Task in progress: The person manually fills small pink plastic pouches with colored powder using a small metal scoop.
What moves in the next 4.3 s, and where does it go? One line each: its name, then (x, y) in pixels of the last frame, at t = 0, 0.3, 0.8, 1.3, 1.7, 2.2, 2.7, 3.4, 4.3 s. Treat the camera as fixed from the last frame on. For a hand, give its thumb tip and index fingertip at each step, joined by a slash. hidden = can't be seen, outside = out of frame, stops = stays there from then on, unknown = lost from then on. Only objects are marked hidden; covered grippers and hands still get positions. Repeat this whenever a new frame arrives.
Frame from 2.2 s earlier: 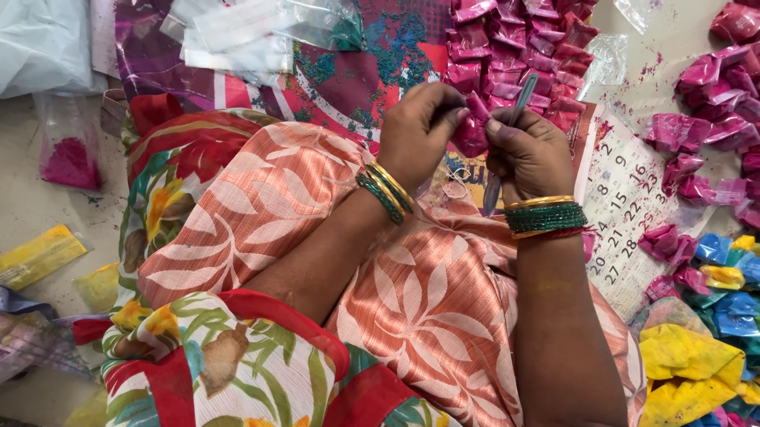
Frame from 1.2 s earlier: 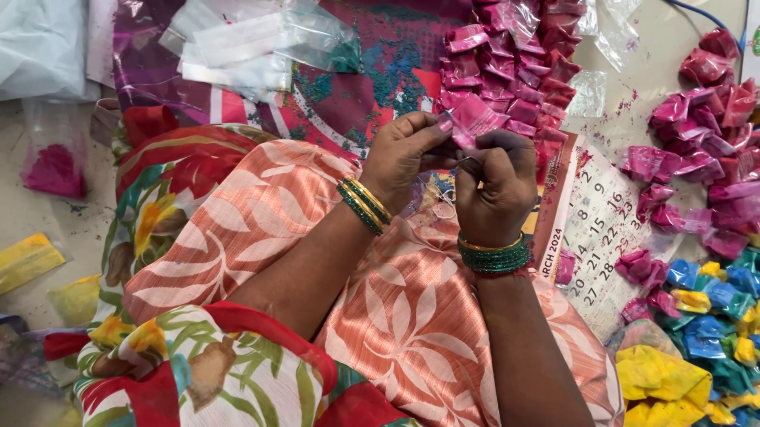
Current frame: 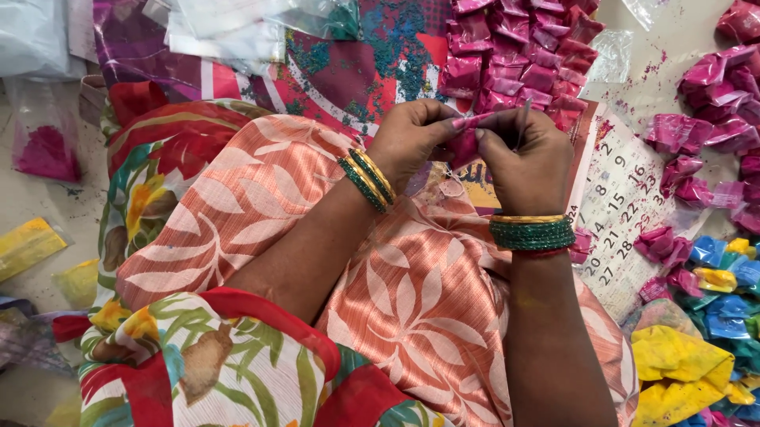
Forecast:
pink powder pouch: (467, 136) (463, 138) (457, 137) (456, 140) (455, 136) (459, 139) (453, 149) (452, 151) (460, 149)
small metal spoon: (519, 138) (520, 139) (511, 136) (507, 135) (481, 129) (507, 131) (489, 135) (474, 145) (508, 130)
left hand: (456, 121)/(460, 119) (456, 127)/(461, 127) (462, 121)/(463, 125) (465, 124)/(463, 130) (463, 118)/(463, 125) (458, 119)/(461, 123) (459, 126)/(461, 131) (464, 131)/(469, 137) (467, 131)/(468, 132)
right hand: (481, 133)/(486, 125) (481, 132)/(483, 124) (474, 130)/(474, 130) (472, 132)/(471, 132) (475, 126)/(486, 134) (482, 125)/(481, 127) (472, 136)/(481, 138) (473, 147)/(483, 141) (478, 136)/(478, 132)

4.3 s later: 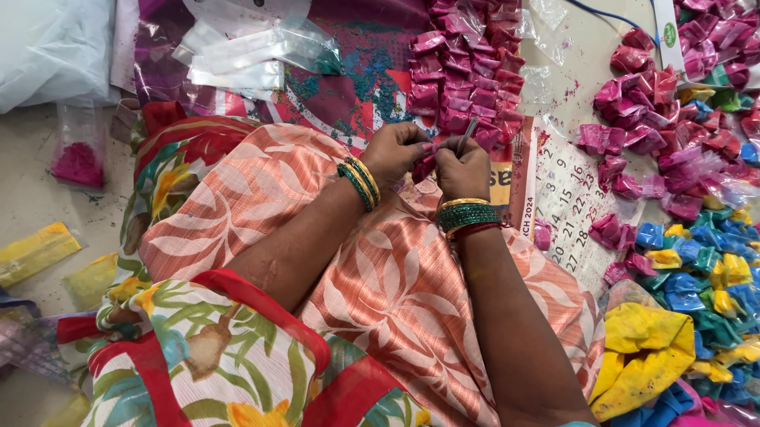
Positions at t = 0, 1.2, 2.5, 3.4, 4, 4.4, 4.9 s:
small metal spoon: (463, 142) (460, 155) (456, 156) stops
left hand: (431, 145)/(432, 146) (425, 132)/(419, 123) (419, 141)/(420, 130) (423, 142)/(420, 134) (419, 143)/(418, 134) (421, 143)/(415, 132) (419, 126)/(414, 120)
right hand: (441, 149)/(440, 146) (438, 148)/(440, 138) (439, 139)/(439, 137) (441, 142)/(439, 136) (437, 144)/(435, 139) (437, 141)/(436, 137) (449, 135)/(449, 131)

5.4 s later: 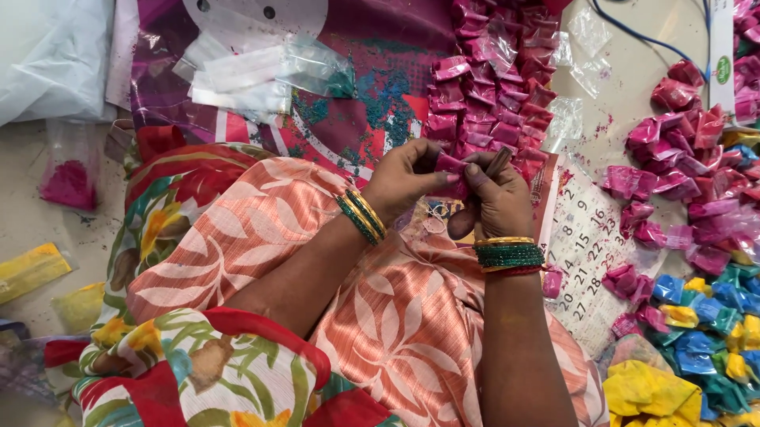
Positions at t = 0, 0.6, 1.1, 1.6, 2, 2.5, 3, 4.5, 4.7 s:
pink powder pouch: (452, 176) (473, 171) (473, 177) (468, 195) (459, 198) (452, 192) (447, 187) (471, 185) (472, 186)
small metal spoon: (480, 191) (518, 173) (506, 202) (490, 212) (480, 203) (468, 193) (492, 179) (507, 183) (505, 188)
left hand: (450, 177)/(450, 153) (458, 183)/(461, 182) (462, 193)/(457, 191) (456, 198)/(459, 196) (445, 191)/(453, 190) (444, 180)/(455, 177) (442, 182)/(441, 167) (466, 199)/(469, 164) (468, 200)/(467, 176)
right hand: (471, 167)/(472, 160) (492, 172)/(493, 162) (481, 193)/(481, 180) (474, 198)/(479, 189) (464, 203)/(466, 197) (464, 185)/(469, 177) (489, 182)/(493, 181) (494, 193)/(501, 181) (490, 193)/(497, 183)

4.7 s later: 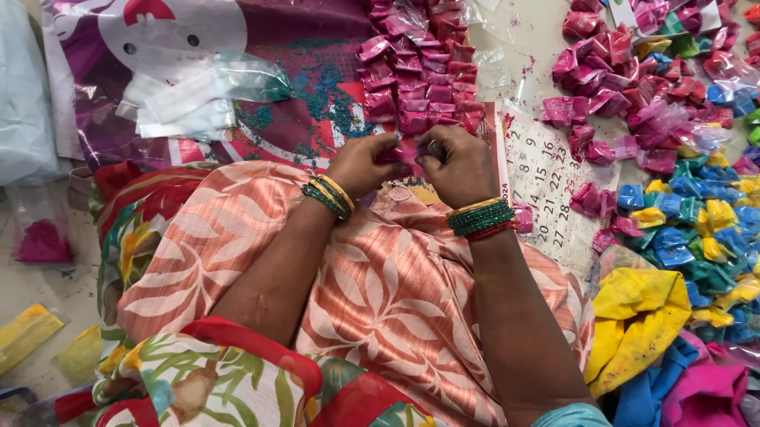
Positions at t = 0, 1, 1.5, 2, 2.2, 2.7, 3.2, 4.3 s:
pink powder pouch: (405, 157) (662, 178) hidden hidden hidden hidden hidden hidden
pink powder pouch: hidden (464, 143) (464, 143) (420, 158) (392, 161) (324, 151) (338, 124) (343, 139)
small metal spoon: (432, 148) hidden hidden (433, 142) (428, 141) (427, 190) (433, 177) (424, 136)
left hand: (407, 171)/(401, 150) (381, 149)/(371, 129) (361, 159)/(350, 141) (362, 162)/(351, 148) (370, 163)/(361, 147) (386, 162)/(390, 139) (380, 157)/(384, 136) (371, 147)/(372, 144)
right hand: (421, 157)/(424, 146) (685, 172)/(680, 163) (670, 128)/(668, 123) (433, 155)/(434, 142) (427, 157)/(429, 141) (411, 152)/(410, 145) (408, 148)/(404, 140) (428, 147)/(429, 127)

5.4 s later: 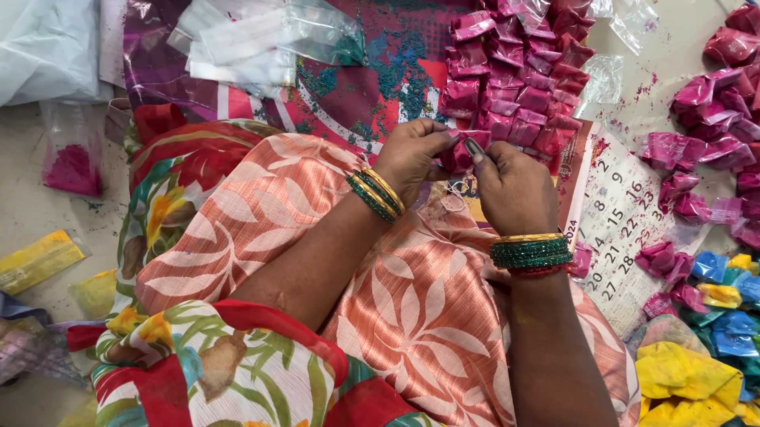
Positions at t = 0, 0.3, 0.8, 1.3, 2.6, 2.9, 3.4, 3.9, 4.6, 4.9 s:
pink powder pouch: (464, 149) (461, 146) (470, 134) (465, 135) (457, 150) (456, 153) (455, 157) (477, 142) (491, 149) (481, 149)
small metal spoon: (481, 155) (484, 152) (478, 155) (512, 174) (511, 171) (512, 163) (533, 161) (524, 125) (525, 132) (524, 150)
left hand: (452, 132)/(454, 137) (453, 131)/(455, 134) (453, 130)/(456, 129) (453, 132)/(454, 132) (446, 137)/(450, 138) (446, 139)/(449, 139) (443, 144)/(445, 142) (453, 136)/(458, 133) (463, 142)/(464, 145) (466, 163)/(466, 165)
right hand: (479, 155)/(483, 162) (480, 150)/(482, 157) (477, 150)/(485, 155) (476, 143)/(489, 148) (471, 150)/(476, 153) (471, 152)/(480, 151) (474, 154)/(473, 153) (504, 133)/(510, 118) (501, 142)/(498, 119) (494, 139)/(483, 119)

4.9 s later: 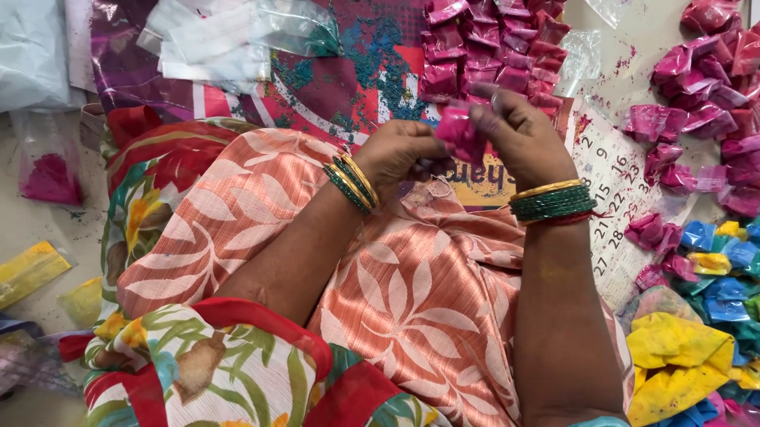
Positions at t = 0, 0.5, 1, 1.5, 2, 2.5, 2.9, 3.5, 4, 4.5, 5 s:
pink powder pouch: (461, 133) (441, 98) (437, 99) (436, 103) (437, 106) (433, 92) (443, 118) (439, 130) (439, 130) (431, 140) (431, 144)
small metal spoon: (506, 132) (506, 162) (494, 159) (494, 161) (488, 164) (467, 170) (433, 202) stops
left hand: (450, 149)/(451, 151) (433, 121)/(432, 124) (435, 122)/(433, 126) (433, 126)/(432, 128) (434, 127)/(431, 128) (428, 116)/(428, 113) (433, 129)/(432, 126) (433, 122)/(433, 112) (428, 119)/(433, 112) (427, 126)/(425, 120) (429, 129)/(428, 124)
right hand: (475, 122)/(465, 102) (471, 133)/(475, 138) (463, 127)/(470, 133) (462, 127)/(471, 130) (459, 132)/(460, 140) (460, 129)/(459, 136) (481, 134)/(478, 110) (450, 123)/(457, 109) (455, 123)/(474, 110) (443, 126)/(447, 120) (441, 129)/(448, 127)

